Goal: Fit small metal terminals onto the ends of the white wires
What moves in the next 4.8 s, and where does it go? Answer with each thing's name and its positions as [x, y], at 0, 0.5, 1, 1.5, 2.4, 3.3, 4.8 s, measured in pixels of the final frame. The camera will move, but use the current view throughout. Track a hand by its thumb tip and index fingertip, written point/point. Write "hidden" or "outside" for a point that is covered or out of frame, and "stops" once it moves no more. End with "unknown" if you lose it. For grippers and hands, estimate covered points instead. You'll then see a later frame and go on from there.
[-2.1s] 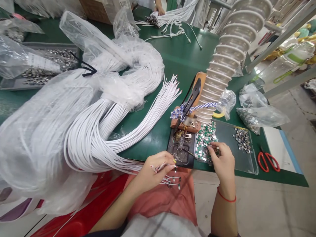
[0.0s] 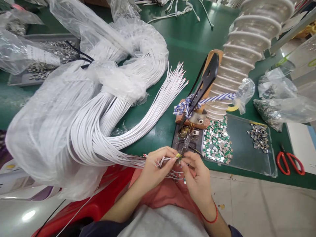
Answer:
right hand: [183, 162]/[181, 156] [195, 162]/[195, 156] [202, 157]/[198, 165] [187, 156]/[188, 161] [186, 157]/[186, 162] [188, 158]/[187, 162] [188, 159]/[187, 165]

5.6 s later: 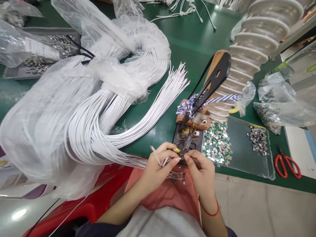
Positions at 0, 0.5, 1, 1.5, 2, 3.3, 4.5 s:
bunch of white wires: [164, 161] [167, 163] [165, 165] [165, 161] [164, 159] [164, 158] [174, 185]
left hand: [178, 157]/[181, 163] [179, 158]/[180, 169] [180, 162]/[183, 170] [177, 155]/[178, 165] stops
right hand: [184, 156]/[181, 159] [184, 161]/[181, 158] [185, 161]/[186, 157] [188, 158]/[187, 163] [187, 157]/[188, 161] [187, 158]/[187, 162] [173, 189]/[169, 192]

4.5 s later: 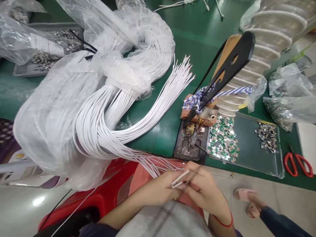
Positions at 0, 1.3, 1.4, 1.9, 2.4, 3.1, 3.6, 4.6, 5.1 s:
bunch of white wires: [179, 180] [170, 159] [170, 159] [170, 161] [169, 159] [170, 158] [171, 158] [172, 156] [173, 157]
small green and metal terminal: hidden hidden [216, 155] [190, 159] [187, 157] [188, 159] [187, 158] [188, 155] [189, 155]
right hand: [178, 184]/[174, 187] [221, 152]/[220, 157] [220, 153]/[219, 157] [196, 161]/[194, 163] [189, 160]/[186, 157] [188, 160]/[188, 156] [188, 160]/[187, 157] [192, 153]/[194, 159] [191, 152]/[193, 158]

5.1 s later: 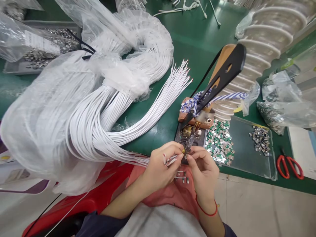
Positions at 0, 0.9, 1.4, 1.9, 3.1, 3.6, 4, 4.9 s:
bunch of white wires: [170, 160] [170, 160] [170, 160] [168, 160] [167, 162] [169, 163] [163, 161] [165, 155]
small green and metal terminal: [186, 157] [186, 157] [186, 158] [184, 158] [184, 159] [184, 160] [182, 157] [185, 151]
left hand: [181, 153]/[183, 162] [180, 153]/[183, 162] [180, 154]/[183, 162] [179, 154]/[180, 163] [178, 157]/[181, 164] [181, 159]/[180, 172] [181, 159]/[178, 170] [185, 151]/[180, 161]
right hand: [188, 155]/[190, 161] [189, 155]/[190, 161] [189, 158]/[189, 163] [191, 157]/[189, 161] [185, 160]/[185, 161] [185, 162]/[183, 158] [191, 160]/[193, 159] [190, 154]/[190, 160]

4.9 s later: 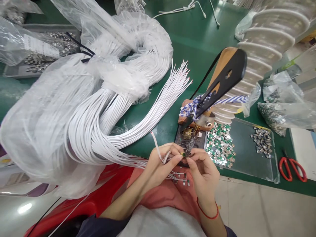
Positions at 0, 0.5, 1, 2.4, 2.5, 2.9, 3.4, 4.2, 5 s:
bunch of white wires: [165, 158] [165, 159] [164, 160] [163, 187] [163, 187] [163, 188] [155, 180] [173, 194] [168, 165]
small green and metal terminal: [185, 154] [184, 155] [183, 155] [182, 185] [182, 185] [185, 185] hidden hidden hidden
left hand: [185, 155]/[180, 164] [183, 155]/[179, 165] [184, 155]/[177, 166] [180, 185]/[182, 192] [180, 186]/[182, 192] [181, 186]/[185, 190] [170, 170]/[177, 182] [182, 192]/[181, 203] [185, 166]/[186, 170]
right hand: [190, 157]/[190, 163] [189, 158]/[188, 163] [193, 160]/[192, 165] [186, 185]/[181, 190] [186, 185]/[182, 190] [186, 182]/[185, 189] [195, 185]/[197, 194] [182, 187]/[181, 194] [213, 157]/[212, 160]

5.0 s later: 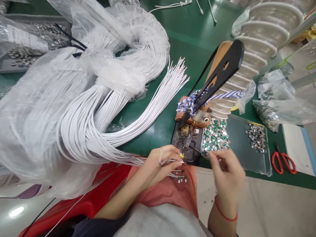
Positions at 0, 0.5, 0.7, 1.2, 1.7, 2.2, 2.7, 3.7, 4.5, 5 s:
small green and metal terminal: hidden [217, 151] [190, 161] [183, 160] [183, 159] [183, 156] [181, 156] [182, 155] [182, 157] [183, 158]
left hand: [182, 162]/[183, 166] [184, 164]/[184, 171] [184, 164]/[182, 170] [177, 157]/[179, 163] [177, 155]/[178, 163] [177, 154]/[178, 162] [176, 154]/[178, 162] [178, 153]/[178, 161] [177, 155]/[178, 162] [179, 158]/[178, 169]
right hand: [210, 153]/[209, 156] [218, 150]/[218, 152] [194, 161]/[195, 164] [185, 163]/[184, 160] [193, 158]/[189, 159] [187, 154]/[187, 158] [184, 157]/[183, 162] [185, 156]/[184, 165] [184, 158]/[181, 159] [186, 159]/[184, 155]

